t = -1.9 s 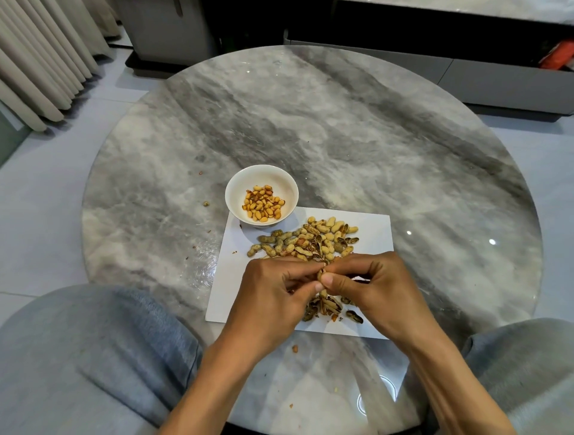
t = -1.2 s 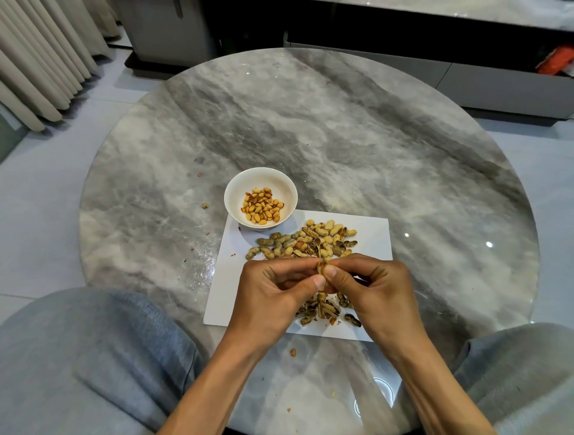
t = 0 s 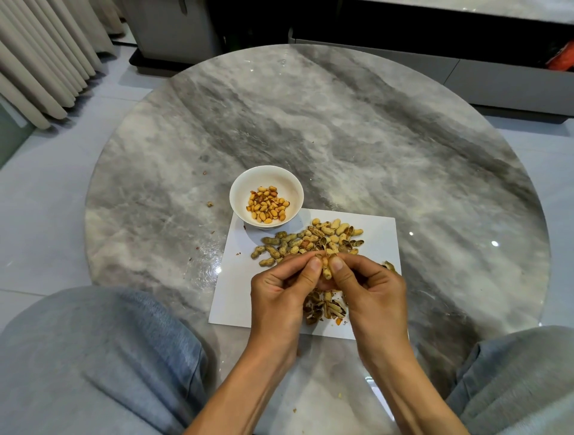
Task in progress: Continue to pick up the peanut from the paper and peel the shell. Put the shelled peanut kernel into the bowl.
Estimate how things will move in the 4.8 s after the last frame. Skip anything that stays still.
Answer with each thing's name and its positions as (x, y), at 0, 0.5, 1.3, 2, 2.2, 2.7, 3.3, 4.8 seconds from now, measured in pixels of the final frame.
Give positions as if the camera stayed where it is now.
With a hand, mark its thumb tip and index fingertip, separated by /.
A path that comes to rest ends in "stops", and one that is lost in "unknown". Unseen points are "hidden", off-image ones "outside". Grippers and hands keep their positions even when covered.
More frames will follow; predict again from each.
peanut in shell: (326, 267) (327, 264) (336, 265) (335, 265) (338, 263) (330, 261) (334, 259) (343, 262)
left hand: (322, 262)/(328, 251) (317, 266)/(323, 255) (300, 266)/(316, 236) (283, 229)/(295, 204) (288, 193)/(295, 178) (332, 269)/(337, 259) (333, 267)/(332, 254) (333, 261)/(338, 246)
right hand: (330, 259)/(324, 259) (334, 258)/(325, 261) (337, 260)/(329, 267) (333, 261)/(326, 266) (335, 263)/(327, 264) (330, 261)/(329, 257) (338, 258)/(334, 257) (349, 264)/(347, 260)

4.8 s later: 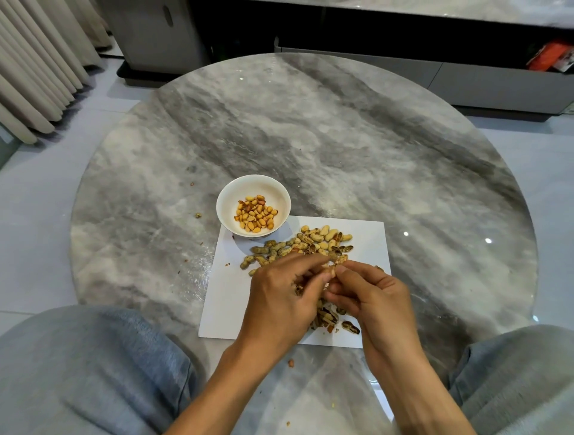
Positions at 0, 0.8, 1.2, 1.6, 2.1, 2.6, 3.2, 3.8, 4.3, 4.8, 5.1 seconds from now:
peanut in shell: hidden hidden hidden (251, 275) (251, 275) (253, 277) (288, 270) (293, 263) (296, 261) (302, 263) (302, 271)
pale peanut kernel: hidden (292, 283) (288, 290) (283, 298) (306, 274) (279, 224) hidden hidden hidden hidden hidden
left hand: (320, 269)/(325, 254) (286, 257)/(309, 258) (261, 258)/(302, 269) (260, 273)/(300, 279) (271, 287)/(284, 282) (253, 280)/(260, 273) (282, 271)/(284, 260) (292, 262)/(298, 251) (304, 272)/(303, 253) (299, 273)/(302, 245) (304, 279)/(305, 255)
right hand: (337, 271)/(335, 267) (330, 275)/(333, 256) (289, 295)/(290, 295) (294, 293)/(295, 293) (308, 274)/(303, 282) (277, 220)/(272, 224) (298, 262)/(291, 265) (298, 269)/(288, 261) (297, 267)/(286, 260) (304, 265)/(296, 256) (304, 273)/(299, 268)

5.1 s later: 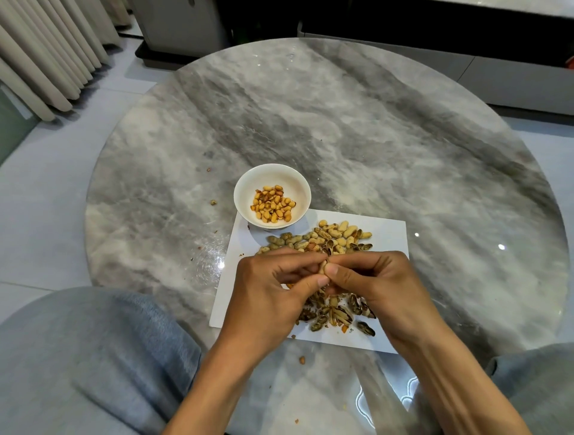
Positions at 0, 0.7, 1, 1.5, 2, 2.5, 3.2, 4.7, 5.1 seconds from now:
peanut in shell: (324, 268) (309, 264) (310, 267) (323, 276) hidden hidden hidden hidden hidden
left hand: (323, 276)/(326, 251) (305, 261)/(319, 251) (307, 267)/(321, 263) (298, 298)/(309, 269) (270, 286)/(276, 253) (264, 258)/(265, 245) (260, 272)/(264, 250) (253, 213)/(263, 209) (264, 252)/(262, 243)
right hand: (325, 270)/(319, 264) (316, 268)/(309, 263) (316, 269)/(315, 266) (325, 270)/(326, 264) (322, 282)/(318, 274) (316, 283)/(315, 280) (283, 295)/(296, 298) (329, 251)/(323, 247) (322, 261)/(314, 257)

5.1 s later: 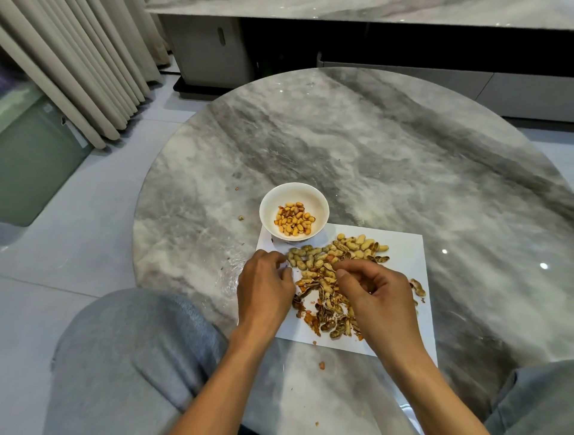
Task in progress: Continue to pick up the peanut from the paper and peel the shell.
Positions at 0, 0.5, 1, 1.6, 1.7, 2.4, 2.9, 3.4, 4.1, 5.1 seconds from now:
peanut in shell: (283, 265) (299, 265) (324, 261) (330, 265) (329, 263) (329, 263) (331, 258) (329, 266) (332, 259) (335, 267)
left hand: (285, 262)/(284, 254) (298, 263)/(296, 261) (325, 269)/(334, 264) (325, 268)/(324, 260) (323, 267)/(322, 260) (326, 272)/(331, 260) (329, 271)/(342, 263) (327, 269)/(332, 263) (331, 265)/(335, 253) (330, 263)/(336, 251)
right hand: (339, 270)/(331, 266) (336, 271)/(330, 262) (330, 271)/(328, 260) (337, 265)/(327, 255) (338, 264)/(327, 255) (335, 266)/(326, 256) (332, 270)/(323, 257) (334, 275)/(326, 257) (334, 265)/(332, 252) (343, 267)/(339, 259)

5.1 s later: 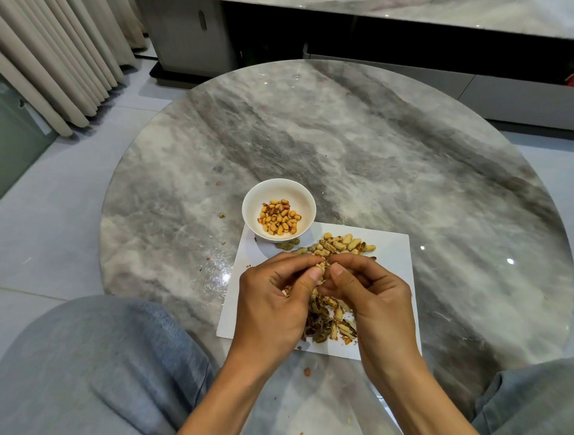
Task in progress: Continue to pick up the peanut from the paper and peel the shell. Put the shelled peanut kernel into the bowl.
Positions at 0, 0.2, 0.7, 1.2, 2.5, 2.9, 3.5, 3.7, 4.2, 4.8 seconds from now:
left hand: (318, 267)/(324, 253) (316, 271)/(324, 256) (321, 269)/(323, 260) (321, 264)/(324, 258) (322, 274)/(330, 256) (328, 272)/(329, 251) (324, 266)/(329, 247) (319, 266)/(327, 249) (317, 270)/(328, 256) (323, 284)/(331, 270)
right hand: (331, 270)/(328, 262) (327, 276)/(315, 268) (325, 263)/(319, 268) (324, 267)/(310, 267) (327, 276)/(321, 264) (334, 265)/(329, 262) (336, 256)/(329, 260) (335, 259)/(322, 259) (322, 276)/(313, 268) (332, 270)/(317, 278)

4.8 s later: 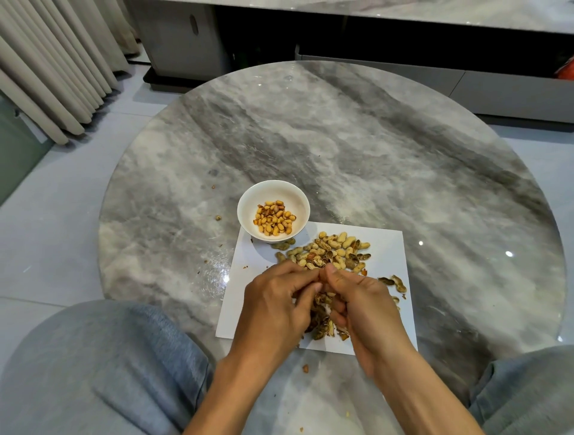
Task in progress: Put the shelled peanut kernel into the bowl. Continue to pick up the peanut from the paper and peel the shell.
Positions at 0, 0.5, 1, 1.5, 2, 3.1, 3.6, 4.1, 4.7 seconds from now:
peanut in shell: hidden hidden hidden hidden (308, 287) (325, 288) (329, 268) stops
left hand: (317, 282)/(325, 268) (324, 278)/(332, 263) (283, 283)/(285, 270) (312, 284)/(310, 274) (313, 287)/(312, 281) (321, 278)/(330, 270) (326, 282)/(332, 252) (330, 282)/(332, 256) (328, 274)/(326, 246)
right hand: (327, 268)/(312, 276) (344, 259)/(311, 261) (382, 248)/(374, 237) (337, 287)/(330, 281) (312, 287)/(309, 278) (324, 285)/(309, 290) (331, 274)/(320, 264) (333, 274)/(329, 269) (339, 267)/(328, 263)

